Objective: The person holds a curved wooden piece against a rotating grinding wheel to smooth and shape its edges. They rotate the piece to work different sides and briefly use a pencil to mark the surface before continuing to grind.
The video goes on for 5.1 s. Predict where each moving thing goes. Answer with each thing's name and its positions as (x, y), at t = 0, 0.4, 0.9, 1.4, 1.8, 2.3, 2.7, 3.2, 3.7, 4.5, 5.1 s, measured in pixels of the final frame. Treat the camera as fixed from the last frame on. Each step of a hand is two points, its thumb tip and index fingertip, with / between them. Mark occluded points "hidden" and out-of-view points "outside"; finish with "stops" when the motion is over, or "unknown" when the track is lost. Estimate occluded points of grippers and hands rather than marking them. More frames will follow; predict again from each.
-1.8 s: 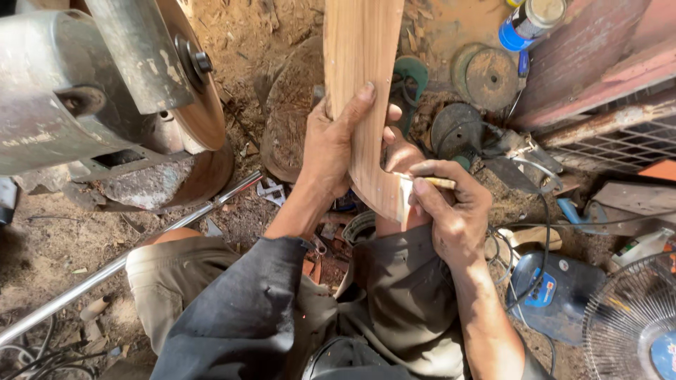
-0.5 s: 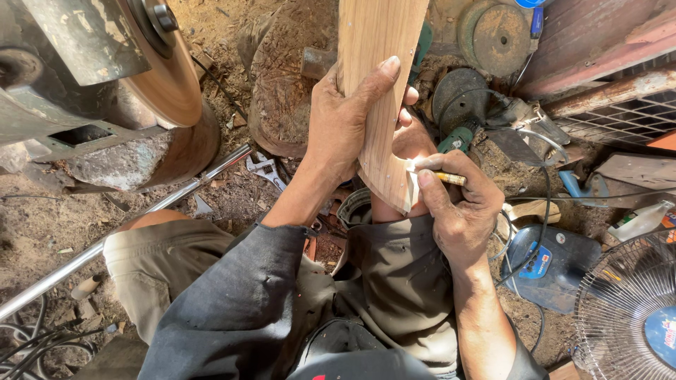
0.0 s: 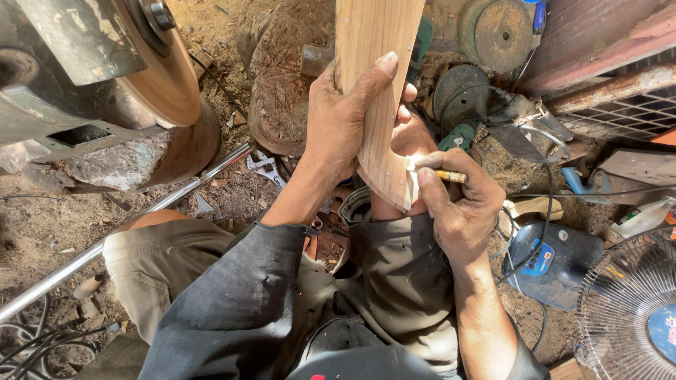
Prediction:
curved wooden piece: (375, 51) (372, 49) (372, 52) (371, 50) (372, 51) (371, 52) (372, 52) (375, 53) (375, 56) outside (318, 256)
short yellow pencil: (443, 174) (445, 170) (442, 171) (442, 170) (441, 170) (441, 174) (441, 182) (445, 174) (441, 177) (486, 184) (498, 170)
left hand: (389, 62)/(392, 58) (386, 61)/(387, 57) (387, 62)/(389, 56) (387, 58)/(391, 54) (388, 60)/(393, 57) (387, 60)/(392, 57) (386, 62)/(390, 56) (389, 63)/(393, 58) (394, 59)/(394, 56) (356, 55)/(374, 50) (365, 248)/(366, 218)
right hand: (423, 171)/(421, 166) (428, 170)/(425, 163) (424, 170)/(423, 159) (422, 167)/(423, 159) (423, 168)/(424, 160) (424, 171)/(425, 165) (423, 179)/(423, 175) (427, 171)/(427, 163) (422, 172)/(424, 167) (479, 176)/(478, 161) (493, 168)/(487, 143)

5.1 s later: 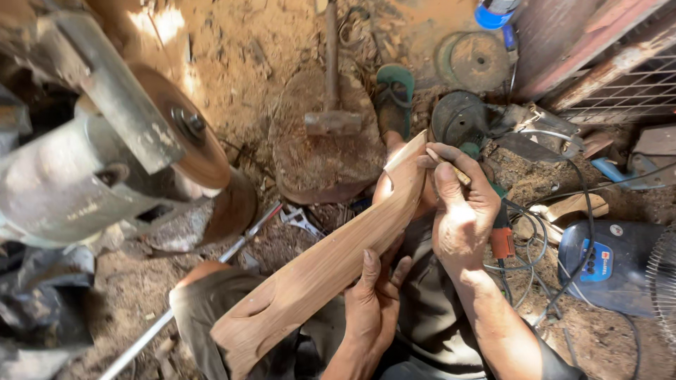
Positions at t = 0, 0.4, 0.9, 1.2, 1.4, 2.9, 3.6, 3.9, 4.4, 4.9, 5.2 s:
curved wooden piece: (327, 264) (322, 270) (346, 254) (350, 251) stops
short yellow pencil: (451, 168) (433, 170) (419, 188) (411, 197) (408, 198) (422, 190) (421, 192) (413, 195) stops
left hand: (367, 254)/(370, 233) (408, 316)/(390, 304) (376, 253)/(345, 244) stops
right hand: (444, 166)/(438, 149) (425, 171)/(422, 159) (412, 189)/(415, 181) (402, 195)/(407, 188) (400, 196)/(404, 190) (412, 188)/(414, 182) (412, 188)/(415, 182) (405, 193)/(408, 188) (399, 194)/(403, 187) (402, 193)/(407, 187) (401, 197)/(408, 190)

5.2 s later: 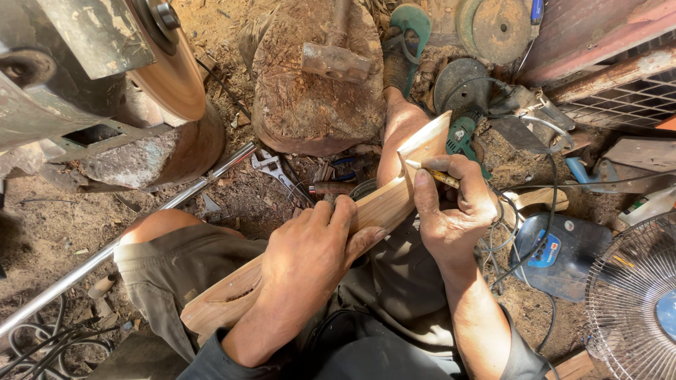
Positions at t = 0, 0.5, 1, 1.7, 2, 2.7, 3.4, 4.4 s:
short yellow pencil: (433, 174) (430, 175) (445, 166) (479, 153) (472, 150) (456, 159) (479, 143) (461, 101)
left hand: (381, 234)/(341, 217) (381, 237)/(343, 214) (383, 236)/(343, 215) (383, 234)/(347, 217) (383, 233)/(345, 217) (384, 235)/(346, 214) (383, 236)/(345, 215) (408, 194)/(381, 150)
right hand: (423, 171)/(432, 164) (416, 168)/(423, 162) (432, 160)/(443, 153) (468, 147)/(472, 136) (462, 142)/(463, 134) (445, 158)/(447, 149) (467, 138)/(467, 133) (452, 93)/(447, 90)

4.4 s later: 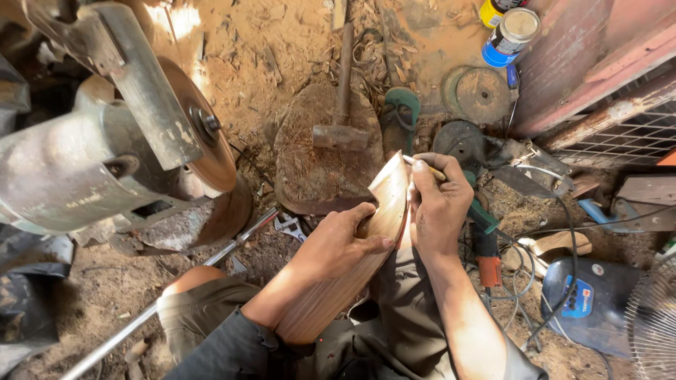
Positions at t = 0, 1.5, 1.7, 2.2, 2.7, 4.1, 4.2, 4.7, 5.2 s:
short yellow pencil: (426, 168) (421, 178) (422, 176) (417, 183) (418, 184) (408, 188) (407, 188) (419, 169) (427, 166)
right hand: (418, 163)/(415, 161) (410, 175)/(408, 171) (410, 176)/(407, 170) (405, 182)/(401, 176) (408, 183)/(403, 179) (393, 187)/(393, 183) (395, 185)/(396, 181) (406, 169)/(407, 164) (421, 164)/(420, 161)

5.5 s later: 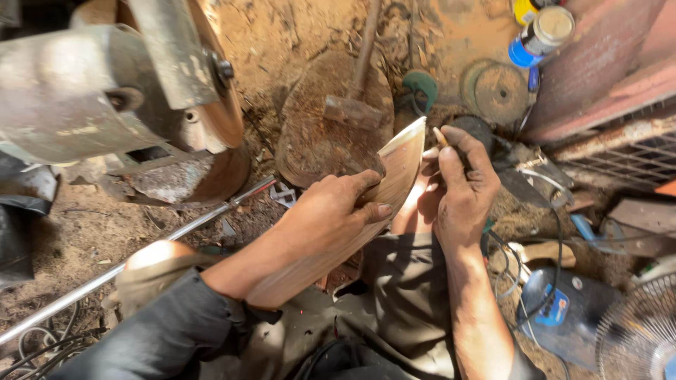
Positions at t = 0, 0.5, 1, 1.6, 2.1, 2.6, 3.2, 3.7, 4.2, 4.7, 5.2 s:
curved wooden piece: (340, 241) (212, 250) (191, 235) (176, 229) (173, 229) (173, 226) (171, 225) stops
short yellow pencil: (443, 141) (320, 215) hidden hidden hidden hidden hidden hidden hidden hidden hidden
left hand: (391, 205)/(382, 187) (280, 225)/(286, 197) (236, 196)/(230, 198) (220, 189)/(214, 199) (219, 187)/(215, 196) (217, 186)/(218, 187) (216, 185)/(212, 197) (213, 185)/(213, 191) stops
right hand: (446, 150)/(444, 133) (336, 222)/(335, 190) (280, 151)/(276, 144) (259, 155)/(258, 148) (259, 154)/(259, 150) (260, 152)/(259, 148) (255, 153)/(256, 149) stops

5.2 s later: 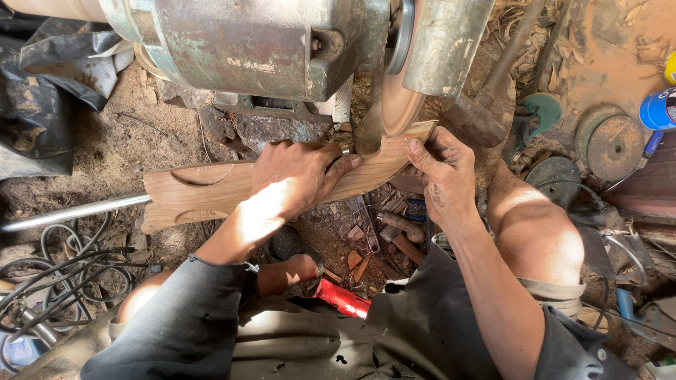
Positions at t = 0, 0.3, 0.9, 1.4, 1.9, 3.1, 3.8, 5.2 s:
curved wooden piece: (289, 186) (288, 186) (285, 186) (285, 186) (275, 195) (400, 232) (420, 227) (446, 220)
left hand: (359, 161)/(338, 162) (357, 161)/(337, 161) (355, 160)/(336, 160) (354, 162)/(333, 164) (352, 175)/(330, 172) (413, 225)/(410, 206) (428, 207)/(416, 200) (447, 203)/(434, 210)
right hand: (413, 143)/(407, 134) (411, 142)/(406, 134) (410, 143)/(403, 134) (407, 143)/(401, 133) (407, 156)/(398, 148) (505, 161)/(495, 145) (443, 137)/(430, 133) (423, 134)/(413, 124)

